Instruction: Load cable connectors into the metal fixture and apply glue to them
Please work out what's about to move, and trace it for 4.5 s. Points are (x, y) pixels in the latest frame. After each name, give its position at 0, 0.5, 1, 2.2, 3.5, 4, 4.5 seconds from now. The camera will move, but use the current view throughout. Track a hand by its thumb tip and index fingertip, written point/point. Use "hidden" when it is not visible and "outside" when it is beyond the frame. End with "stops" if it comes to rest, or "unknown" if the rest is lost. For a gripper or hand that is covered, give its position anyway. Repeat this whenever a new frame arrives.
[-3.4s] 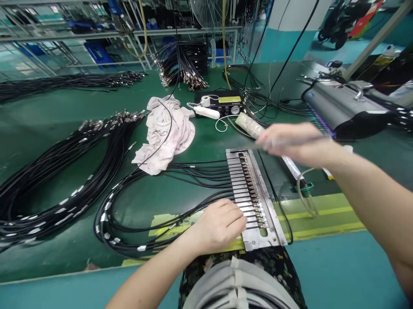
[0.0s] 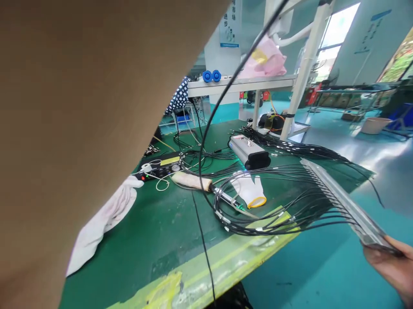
slotted metal fixture with hinged lid: (342, 204) (312, 188) (300, 179) (302, 184) (302, 184) (302, 184) hidden
looped bundle of black cables: (226, 219) (223, 214) (224, 208) stops
silver UV curing lamp: (249, 152) (249, 152) (249, 152) (249, 152) hidden (282, 155) (304, 172)
single black cable: hidden (226, 167) (205, 237) (204, 205) (202, 211) (200, 222) (203, 240)
right hand: (382, 249)/(366, 229) (337, 206)/(334, 204) (308, 200)/(306, 195) (257, 235)/(255, 240) unknown

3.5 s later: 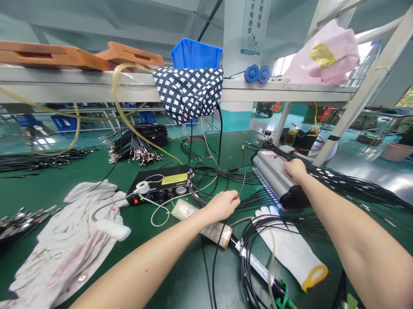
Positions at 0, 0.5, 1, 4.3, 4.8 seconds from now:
silver UV curing lamp: hidden (336, 198) (392, 242) outside outside
single black cable: (214, 275) (213, 294) outside outside outside
left hand: (238, 200)/(236, 208) (245, 208)/(244, 215) (250, 220)/(248, 224) unknown

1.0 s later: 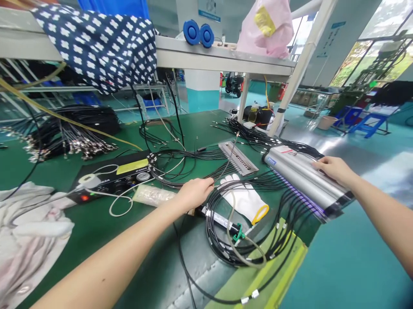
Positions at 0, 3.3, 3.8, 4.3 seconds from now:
slotted metal fixture with hinged lid: (237, 158) hidden hidden outside
silver UV curing lamp: (307, 179) (336, 201) stops
single black cable: (190, 279) (211, 302) stops

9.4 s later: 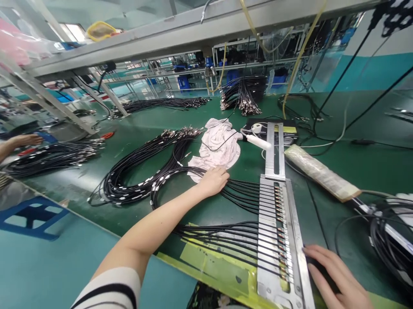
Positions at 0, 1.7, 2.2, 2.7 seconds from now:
slotted metal fixture with hinged lid: (281, 236) (261, 182) stops
looped bundle of black cables: (158, 185) (162, 190) (143, 180) (156, 185)
single black cable: hidden (221, 183) (224, 177) (226, 172)
left hand: (227, 179)/(227, 180) (189, 169)/(190, 167) (167, 166)/(169, 168) (182, 176)/(181, 173)

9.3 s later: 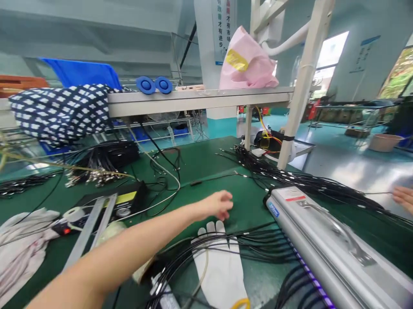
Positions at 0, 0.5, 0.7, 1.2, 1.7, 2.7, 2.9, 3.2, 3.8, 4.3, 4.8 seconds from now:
left hand: (235, 202)/(232, 195) outside unknown

